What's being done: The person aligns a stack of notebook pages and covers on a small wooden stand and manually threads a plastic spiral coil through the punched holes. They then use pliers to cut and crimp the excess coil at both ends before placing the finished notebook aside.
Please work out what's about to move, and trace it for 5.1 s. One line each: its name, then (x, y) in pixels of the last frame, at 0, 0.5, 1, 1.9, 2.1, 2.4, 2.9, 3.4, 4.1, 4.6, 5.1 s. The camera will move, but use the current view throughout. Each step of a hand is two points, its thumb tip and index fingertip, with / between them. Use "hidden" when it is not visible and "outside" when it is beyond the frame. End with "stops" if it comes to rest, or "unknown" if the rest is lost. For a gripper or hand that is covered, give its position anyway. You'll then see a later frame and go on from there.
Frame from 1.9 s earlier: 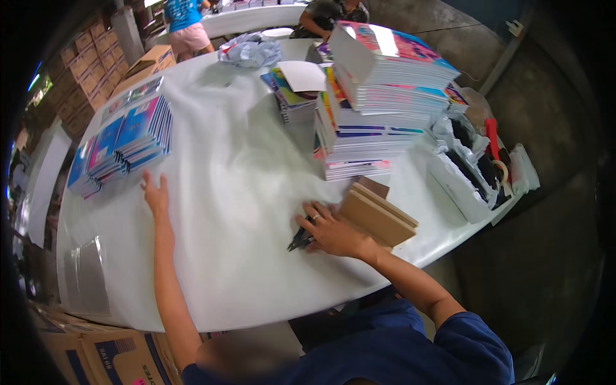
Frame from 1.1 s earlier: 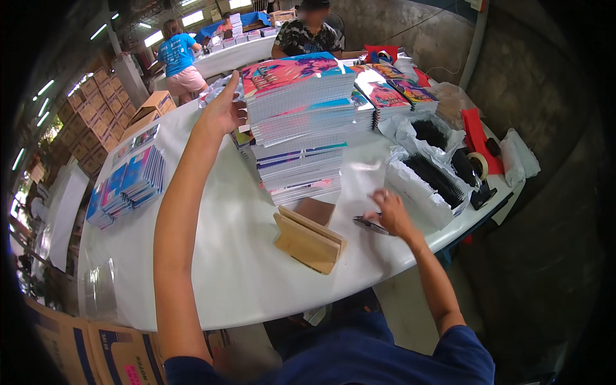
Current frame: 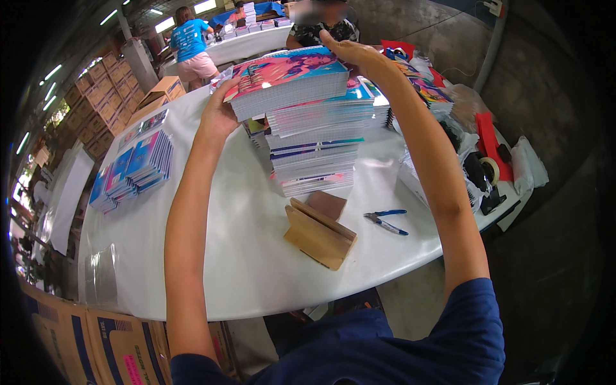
small stack of unbound notebooks: (287, 81) (260, 91) (218, 191) (238, 199) stops
pink and blue Glam Girl notebook: hidden hidden hidden (229, 197) (221, 193) (240, 212) (302, 241) (305, 238) (290, 240) stops
small wooden stand: (320, 234) (320, 234) (320, 234) (293, 252) (311, 257) stops
black spiral coil: hidden hidden hidden hidden hidden hidden hidden hidden hidden (448, 165) (432, 159)
left hand: (235, 76)/(240, 77) (205, 107)/(211, 100) (183, 204)/(189, 197) (208, 204)/(205, 196) (198, 201)/(193, 187) (210, 219)/(198, 189) (273, 229)/(284, 205) (293, 254)/(260, 215) (215, 254)/(188, 239) (242, 234)/(217, 203) (328, 228)/(320, 193)
right hand: (316, 32)/(326, 51) (276, 56)/(292, 56) (228, 169)/(245, 155) (301, 257)/(290, 229) (281, 216)/(285, 185) (288, 208)/(285, 192) (356, 244)/(354, 230) (323, 259)/(343, 227) (419, 166)/(425, 163) (433, 149)/(433, 147) (417, 144)/(411, 137)

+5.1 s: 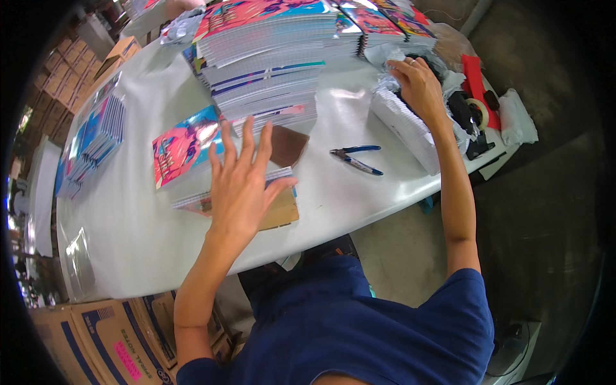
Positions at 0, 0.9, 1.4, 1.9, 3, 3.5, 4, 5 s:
black spiral coil: (414, 91) (332, 159) (346, 167) (336, 170) (325, 173) (324, 173) (323, 167) (309, 168)
left hand: (284, 170)/(272, 129) (292, 185)/(289, 149) (287, 193)/(289, 158) (291, 182)/(290, 149) (284, 182)/(280, 145) (285, 182)/(287, 153) (287, 173)/(285, 135) (284, 191)/(266, 131)
right hand: (396, 73)/(389, 64) (312, 164)/(296, 160) (316, 180)/(300, 178) (316, 178)/(304, 167) (290, 185)/(288, 171) (298, 184)/(297, 172) (300, 179)/(301, 166) (293, 163)/(279, 138)

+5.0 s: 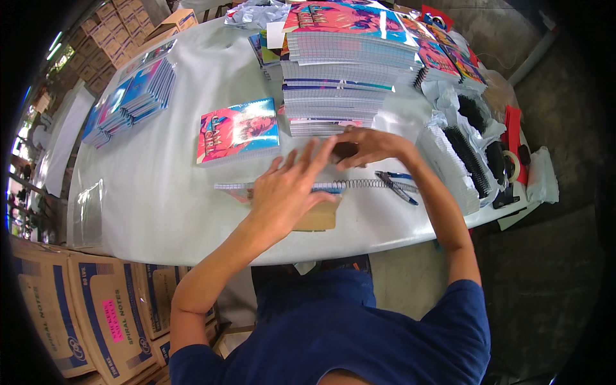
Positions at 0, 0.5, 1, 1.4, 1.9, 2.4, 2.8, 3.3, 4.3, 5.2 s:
pink and blue Glam Girl notebook: (279, 190) (279, 187) (280, 187) (283, 185) (282, 185) (284, 185) (289, 183) (288, 183) (298, 186) (299, 183)
brown rubbing pad: (345, 150) (334, 166) (323, 162) (307, 164) (296, 161) (279, 155) (270, 156) (284, 150) (262, 165) (324, 124)
black spiral coil: (364, 184) (361, 180) (344, 178) (348, 176) (344, 177) (314, 178) (313, 178) (288, 178) (295, 180) (301, 177)
left hand: (333, 199)/(334, 138) (325, 196)/(317, 128) (312, 193)/(298, 127) (301, 192)/(288, 127) (292, 194)/(273, 126) (271, 188)/(232, 127) (265, 182)/(221, 138) (264, 180)/(220, 141) (248, 181)/(216, 151) (238, 179)/(253, 148)
right hand: (341, 174)/(330, 147) (346, 177)/(327, 168) (332, 171)/(317, 165) (316, 174)/(315, 167) (303, 171)/(295, 160) (301, 159)/(282, 154) (290, 175)/(272, 142) (319, 169)/(294, 142) (287, 159)/(275, 157) (335, 153)/(337, 104)

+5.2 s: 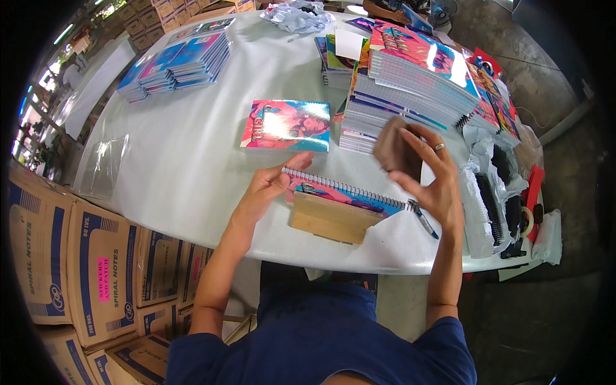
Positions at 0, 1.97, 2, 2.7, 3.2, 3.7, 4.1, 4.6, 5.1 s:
blue-handled pliers: (422, 218) (375, 247) (374, 247) (412, 201) (410, 187) (438, 199) stops
pink and blue Glam Girl notebook: (342, 193) (327, 180) (326, 181) (249, 163) (217, 209) stops
pink and blue Glam Girl notebook: hidden (296, 127) (296, 127) (296, 127) (296, 127) (289, 136) (321, 149) (373, 193) (338, 199)
brown rubbing pad: (398, 149) (374, 182) stops
black spiral coil: (346, 189) (371, 200) (371, 200) (249, 154) (241, 214) (248, 213) stops
left hand: (288, 175)/(305, 149) (336, 217)/(352, 186) (337, 216)/(352, 186) (224, 186)/(214, 147) (255, 218)/(262, 173) (277, 165)/(289, 137) (260, 132)/(265, 106) (319, 173)/(337, 145) (271, 189)/(257, 156)
right hand: (389, 175)/(402, 132) (365, 257)/(367, 232) (364, 257)/(366, 233) (405, 208)/(401, 190) (413, 178)/(415, 166) (329, 151)/(325, 163) (375, 175)/(375, 162) (404, 213)/(404, 205) (464, 183)/(460, 171)

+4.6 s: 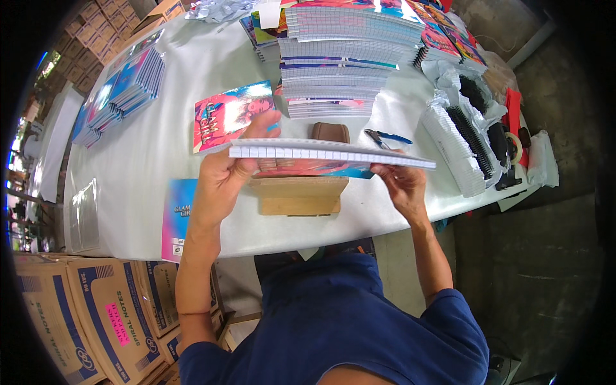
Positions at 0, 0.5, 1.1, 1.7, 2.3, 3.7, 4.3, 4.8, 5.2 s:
pink and blue Glam Girl notebook: (322, 159) (296, 174) (296, 174) (296, 174) (293, 177) (293, 180) (301, 173) stops
brown rubbing pad: (330, 133) (330, 133) (330, 133) (330, 133) (330, 133) (332, 140) (377, 141) (378, 156) (355, 155)
black spiral coil: hidden hidden hidden (465, 128) (411, 159) (394, 186) (384, 156) (383, 171) (379, 171)
black spiral coil: hidden hidden hidden hidden (450, 140) hidden (415, 170) stops
left hand: (254, 158)/(270, 121) (227, 187)/(208, 157) (213, 179)/(183, 157) (203, 167)/(166, 136) (354, 175)/(357, 139) (359, 199)/(372, 155) (342, 177)/(345, 113) (346, 180)/(349, 118) (341, 182)/(346, 118)
right hand: (372, 168)/(370, 160) (435, 119)/(426, 107) (439, 112)/(443, 110) (457, 104)/(457, 102) (378, 165)/(381, 155) (337, 148)/(323, 136) (405, 147)/(375, 137) (387, 160)/(367, 151) (368, 166)/(356, 155)

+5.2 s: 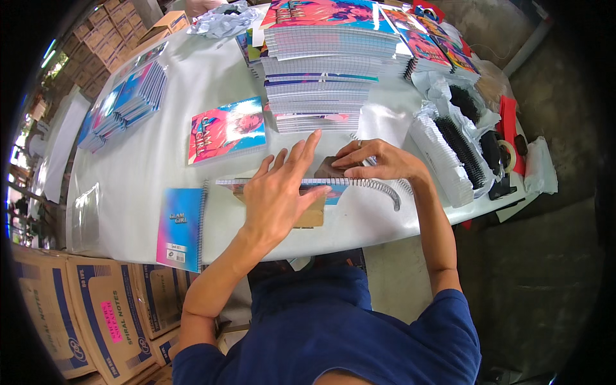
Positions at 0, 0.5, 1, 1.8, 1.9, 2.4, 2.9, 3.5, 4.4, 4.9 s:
blue-handled pliers: (370, 159) (370, 159) (370, 159) (370, 159) (370, 159) (370, 159) (370, 159) (370, 159) (371, 163) (346, 199)
pink and blue Glam Girl notebook: (281, 187) (284, 186) (286, 187) (284, 185) (283, 184) (287, 180) (290, 183) (217, 139) (257, 174) (256, 172)
brown rubbing pad: (336, 167) (325, 165) (313, 158) (268, 166) (266, 155) (256, 148) (236, 163) (303, 161) stops
black spiral coil: (362, 183) (361, 181) (354, 176) (324, 178) (315, 174) (292, 173) (286, 176) (218, 110) (294, 177) (296, 173)
left hand: (321, 193)/(320, 132) (308, 192)/(299, 132) (296, 190)/(282, 128) (268, 188)/(241, 127) (263, 185)/(229, 126) (250, 180)/(201, 141) (241, 174)/(200, 144) (130, 154)/(142, 115) (286, 210)/(286, 179) (292, 201)/(291, 169)
right hand: (348, 178)/(338, 168) (341, 170)/(327, 164) (354, 156)/(322, 160) (285, 162)/(275, 160) (279, 158)/(272, 158) (286, 127)/(266, 147) (254, 159)/(250, 158) (354, 154)/(349, 138) (389, 156)/(386, 150) (345, 204)/(348, 180)

